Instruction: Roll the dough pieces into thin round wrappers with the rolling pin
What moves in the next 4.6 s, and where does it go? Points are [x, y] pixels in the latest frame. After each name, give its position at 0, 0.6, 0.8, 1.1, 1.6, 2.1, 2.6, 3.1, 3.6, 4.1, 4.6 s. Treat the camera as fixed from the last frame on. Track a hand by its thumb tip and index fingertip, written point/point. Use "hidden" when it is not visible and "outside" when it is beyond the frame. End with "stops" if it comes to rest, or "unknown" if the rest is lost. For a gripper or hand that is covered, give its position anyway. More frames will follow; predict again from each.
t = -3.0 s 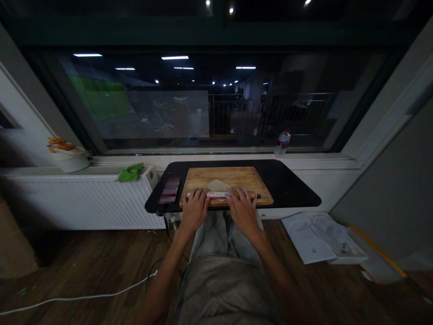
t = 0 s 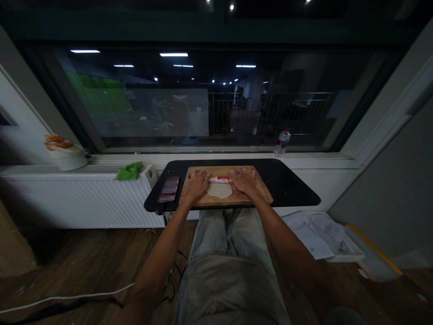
wooden rolling pin with red and white label: [221, 180] [221, 185] [221, 187] [221, 188] [221, 184] [222, 180] [222, 187] [220, 190] [220, 181] [221, 187] [220, 188]
right hand: [232, 173]/[230, 174] [233, 188]/[232, 181] [230, 195]/[230, 185] [228, 198]/[229, 187] [233, 187]/[234, 178] [235, 175]/[233, 175] [234, 192]/[234, 184] [222, 201]/[228, 188] [230, 175]/[230, 178] [228, 194]/[229, 186] [226, 195]/[229, 184]

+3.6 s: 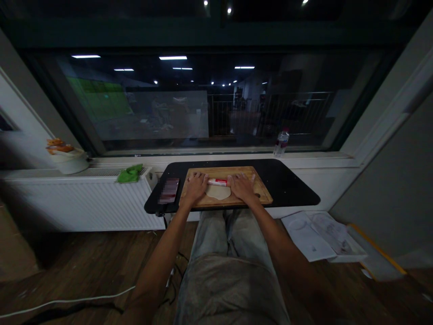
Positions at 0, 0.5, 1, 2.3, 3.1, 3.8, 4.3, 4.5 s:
wooden rolling pin with red and white label: [219, 182] [220, 189] [220, 189] [220, 188] [221, 191] [220, 184] [221, 190] [221, 190]
right hand: [229, 176]/[229, 179] [228, 195]/[228, 187] [225, 196]/[229, 185] [229, 193]/[232, 185] [229, 199]/[232, 187] [232, 183]/[232, 184] [228, 200]/[232, 188] [227, 198]/[233, 186]

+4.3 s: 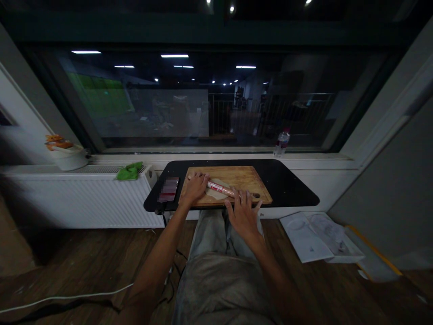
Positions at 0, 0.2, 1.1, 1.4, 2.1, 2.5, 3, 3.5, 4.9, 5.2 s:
right hand: [227, 200]/[232, 187] [227, 197]/[232, 186] [232, 189]/[235, 183] [231, 198]/[235, 187] [234, 182]/[235, 179] [234, 195]/[236, 186] [232, 188]/[233, 181] unknown

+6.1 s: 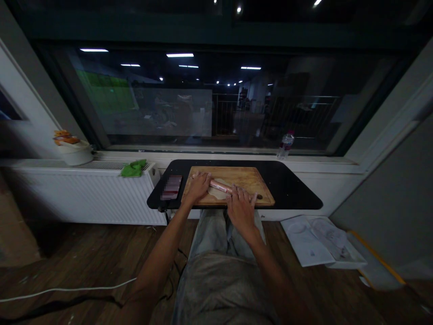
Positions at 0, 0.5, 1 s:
right hand: [230, 195]/[232, 184] [232, 178]/[233, 175] [233, 194]/[232, 185]

